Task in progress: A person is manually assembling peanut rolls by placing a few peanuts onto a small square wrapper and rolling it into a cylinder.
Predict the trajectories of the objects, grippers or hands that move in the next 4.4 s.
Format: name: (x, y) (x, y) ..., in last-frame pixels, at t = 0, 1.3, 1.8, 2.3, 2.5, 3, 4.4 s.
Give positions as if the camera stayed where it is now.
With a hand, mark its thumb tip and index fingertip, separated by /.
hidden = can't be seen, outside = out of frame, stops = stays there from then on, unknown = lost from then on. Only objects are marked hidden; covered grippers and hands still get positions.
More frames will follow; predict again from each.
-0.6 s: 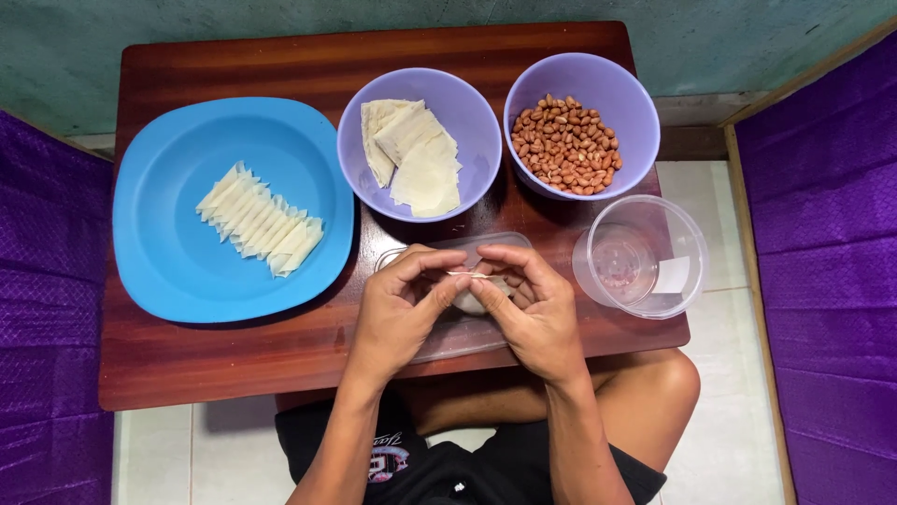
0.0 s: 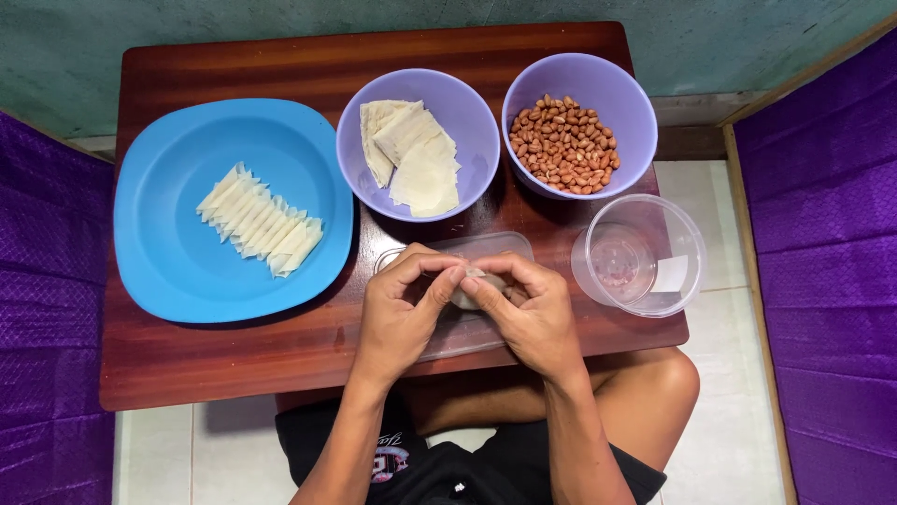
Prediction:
small white square wrapper: (471, 285) (472, 281) (469, 280) (470, 281) (468, 281) (472, 280) (468, 267)
right hand: (460, 285)/(462, 269) (480, 267)/(474, 264) (474, 268)/(471, 267) (482, 267)/(474, 267) (476, 272)/(471, 266) (478, 268)/(467, 275) (481, 264)/(491, 253)

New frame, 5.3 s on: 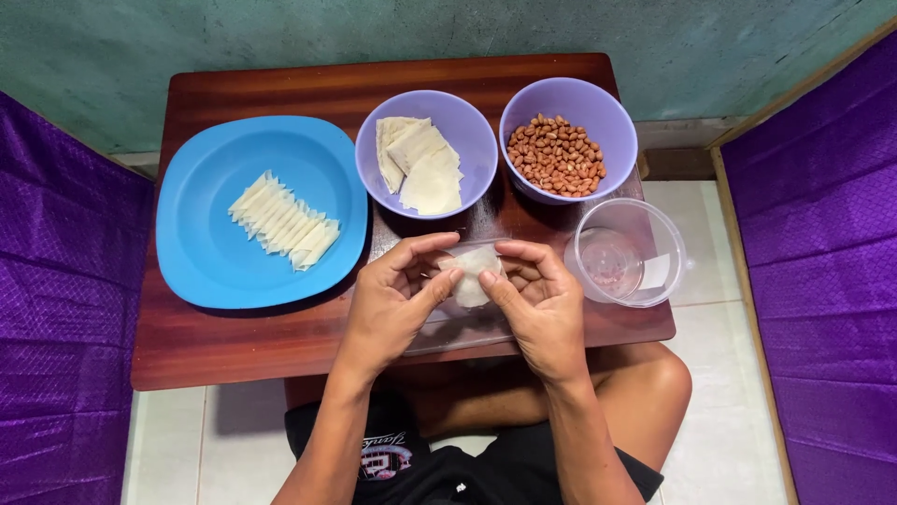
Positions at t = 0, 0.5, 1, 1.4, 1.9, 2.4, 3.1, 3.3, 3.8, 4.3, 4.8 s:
left hand: (463, 276)/(458, 237) (461, 274)/(455, 228) (461, 276)/(453, 226) (465, 279)/(454, 224) (462, 283)/(451, 224) (456, 284)/(439, 240) (457, 275)/(440, 219) (450, 267)/(437, 212) (460, 283)/(446, 224) (456, 272)/(450, 238) (453, 266)/(455, 252)
right hand: (485, 277)/(498, 244) (480, 279)/(491, 248) (482, 277)/(494, 248) (481, 279)/(492, 250) (477, 280)/(489, 253) (470, 285)/(482, 255) (483, 281)/(495, 253) (477, 293)/(497, 253) (483, 285)/(495, 256) (471, 295)/(480, 264) (476, 308)/(475, 271)

